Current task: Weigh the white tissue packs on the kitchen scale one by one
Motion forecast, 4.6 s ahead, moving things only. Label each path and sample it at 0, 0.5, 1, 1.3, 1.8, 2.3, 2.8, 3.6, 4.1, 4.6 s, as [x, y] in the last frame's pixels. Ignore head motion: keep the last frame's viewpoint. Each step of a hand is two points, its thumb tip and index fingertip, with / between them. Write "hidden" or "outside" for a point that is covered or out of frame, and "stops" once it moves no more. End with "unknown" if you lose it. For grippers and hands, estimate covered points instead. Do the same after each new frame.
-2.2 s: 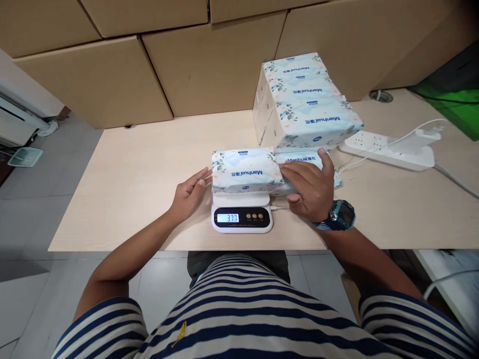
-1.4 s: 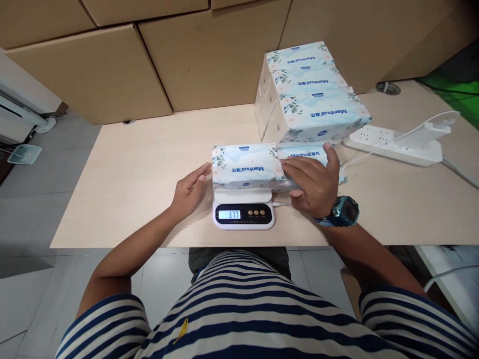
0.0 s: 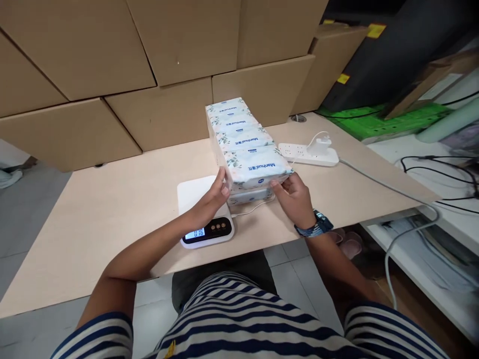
white floral tissue pack: [257, 168] [258, 172] [263, 168] [263, 169] [262, 168] [258, 170] [260, 169] [260, 169] [237, 179] [191, 203]
left hand: [229, 187]/[220, 166] [210, 169]/[225, 177] [220, 173]/[233, 175] [221, 176]/[233, 178] [224, 178]/[240, 175] [220, 178]/[240, 175] [224, 184]/[230, 177] [228, 184]/[222, 167] [208, 217]/[201, 166] [168, 237]/[162, 203]
right hand: [269, 180]/[271, 166] [265, 185]/[271, 170] [267, 187]/[274, 173] [267, 187]/[278, 172] [267, 187]/[278, 174] [265, 189]/[276, 174] [265, 189]/[276, 175] [270, 189]/[285, 166] [266, 206]/[270, 177] [211, 212]/[204, 195]

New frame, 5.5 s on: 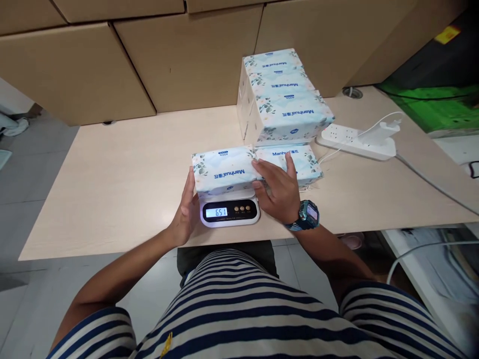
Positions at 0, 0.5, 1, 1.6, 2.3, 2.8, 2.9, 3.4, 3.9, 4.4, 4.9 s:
white floral tissue pack: [226, 171] [229, 170] [228, 169] [232, 171] [232, 171] [232, 171] [232, 171] [232, 171] [232, 171] [152, 115] [168, 130]
left hand: [178, 207]/[194, 167] [184, 206]/[195, 167] [184, 206]/[197, 167] [184, 202]/[195, 167] [180, 202]/[190, 166] [179, 197]/[191, 165] [176, 193]/[191, 165] [168, 186]/[192, 165] [184, 206]/[185, 168] [142, 138]/[132, 117] [161, 151]/[150, 140]
right hand: [255, 181]/[248, 163] [251, 183]/[252, 163] [261, 187]/[259, 165] [272, 193]/[282, 155] [264, 215]/[300, 166] [266, 208]/[288, 144] [269, 208]/[296, 144] [291, 211]/[314, 145] unknown

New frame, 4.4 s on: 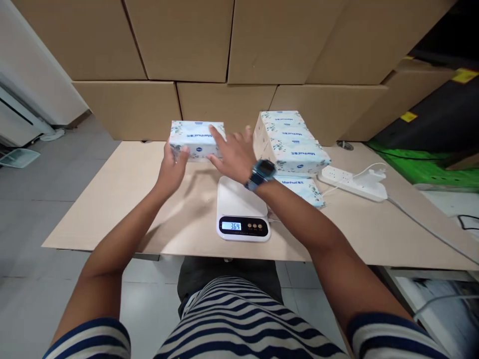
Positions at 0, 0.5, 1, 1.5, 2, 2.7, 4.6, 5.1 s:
white floral tissue pack: [197, 139] [198, 152] [206, 144] [207, 143] [204, 142] [207, 138] stops
white floral tissue pack: [298, 192] [298, 192] [298, 192] [298, 192] [298, 192] [298, 192] [252, 184] [250, 188]
left hand: [190, 153]/[180, 139] [189, 167]/[180, 158] [194, 172]/[187, 161] [195, 173]/[188, 163] [193, 172]/[188, 163] [224, 181]/[222, 165] unknown
right hand: [210, 160]/[212, 132] [199, 160]/[208, 148] [203, 150]/[214, 140] [204, 148]/[213, 136] [207, 145]/[209, 131] [345, 157]/[348, 147] [271, 205]/[279, 166] [268, 209]/[276, 171]

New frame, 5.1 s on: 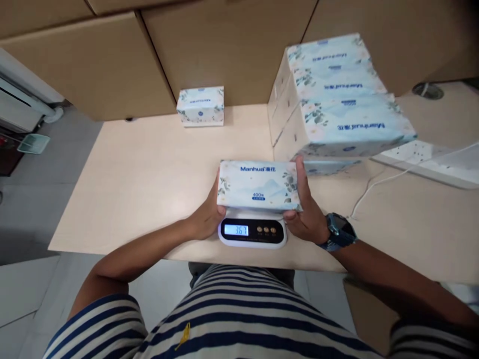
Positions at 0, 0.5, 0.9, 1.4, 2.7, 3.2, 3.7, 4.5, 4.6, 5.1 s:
white floral tissue pack: [258, 186] [261, 179] [261, 183] [261, 183] [208, 96] [190, 81] stops
white floral tissue pack: [352, 128] [352, 128] [352, 128] [352, 128] [352, 128] [352, 128] [352, 128] [359, 135] [365, 156] [259, 186]
right hand: [281, 217]/[300, 159] [275, 213]/[283, 158] [295, 228]/[302, 162] [398, 213]/[382, 154] [259, 185]/[252, 80] [208, 39]/[205, 69] [177, 77]/[223, 55] [431, 150]/[397, 103] [443, 206]/[403, 121] [290, 242]/[295, 184]

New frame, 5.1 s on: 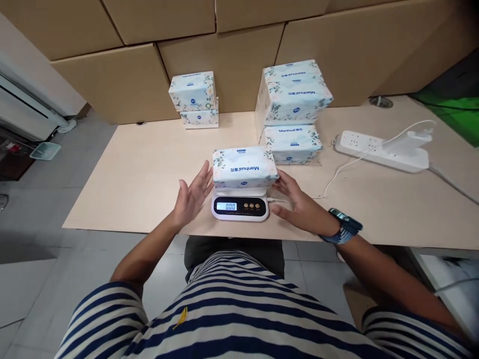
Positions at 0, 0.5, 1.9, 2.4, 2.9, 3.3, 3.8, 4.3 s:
left hand: [177, 175]/[212, 160] [182, 159]/[191, 138] unknown
right hand: [269, 211]/[272, 166] [276, 186]/[272, 177] [284, 182]/[275, 188] unknown

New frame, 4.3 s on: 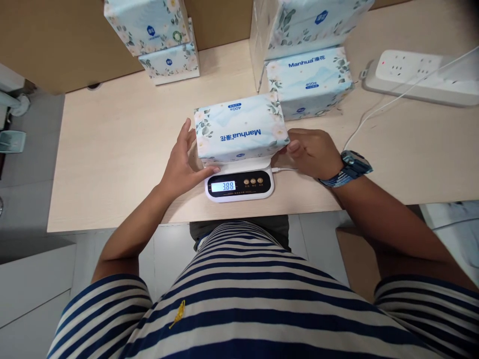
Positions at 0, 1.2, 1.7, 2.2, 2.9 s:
white floral tissue pack: [241, 129] [240, 128] [233, 134] [233, 134] [158, 94]
right hand: [288, 145]/[274, 155] [285, 153]/[266, 127] [297, 157]/[317, 77] outside/[434, 38] [177, 109]/[175, 84]

